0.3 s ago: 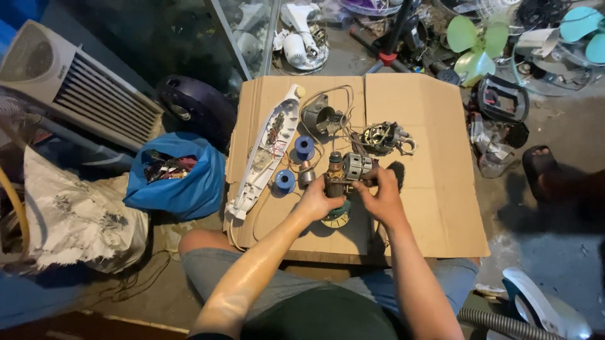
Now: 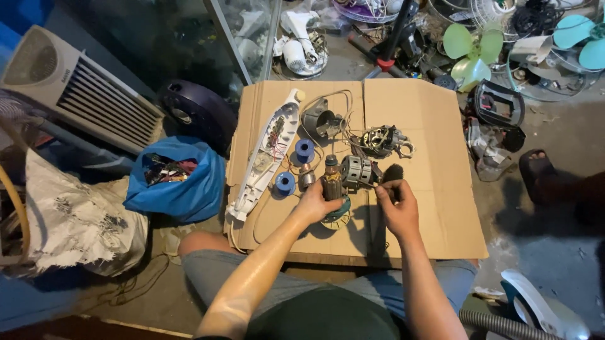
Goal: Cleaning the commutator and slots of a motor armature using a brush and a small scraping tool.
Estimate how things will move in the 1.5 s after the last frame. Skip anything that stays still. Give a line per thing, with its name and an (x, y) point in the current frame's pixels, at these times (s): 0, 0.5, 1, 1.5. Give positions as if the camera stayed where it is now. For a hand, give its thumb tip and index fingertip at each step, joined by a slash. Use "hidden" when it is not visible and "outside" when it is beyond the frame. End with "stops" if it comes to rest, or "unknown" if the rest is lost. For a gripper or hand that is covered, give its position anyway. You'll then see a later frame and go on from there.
motor armature with green fan end: (333, 189) (330, 186) (329, 186) (337, 217)
small thin scraping tool: (374, 187) (383, 201) (393, 202) (377, 222)
left hand: (342, 202)/(337, 185) (320, 188)/(319, 177) (316, 194)/(316, 178) (329, 209)/(347, 200)
right hand: (380, 188)/(384, 189) (393, 201)/(391, 204) (404, 201)/(398, 208) (398, 191)/(381, 205)

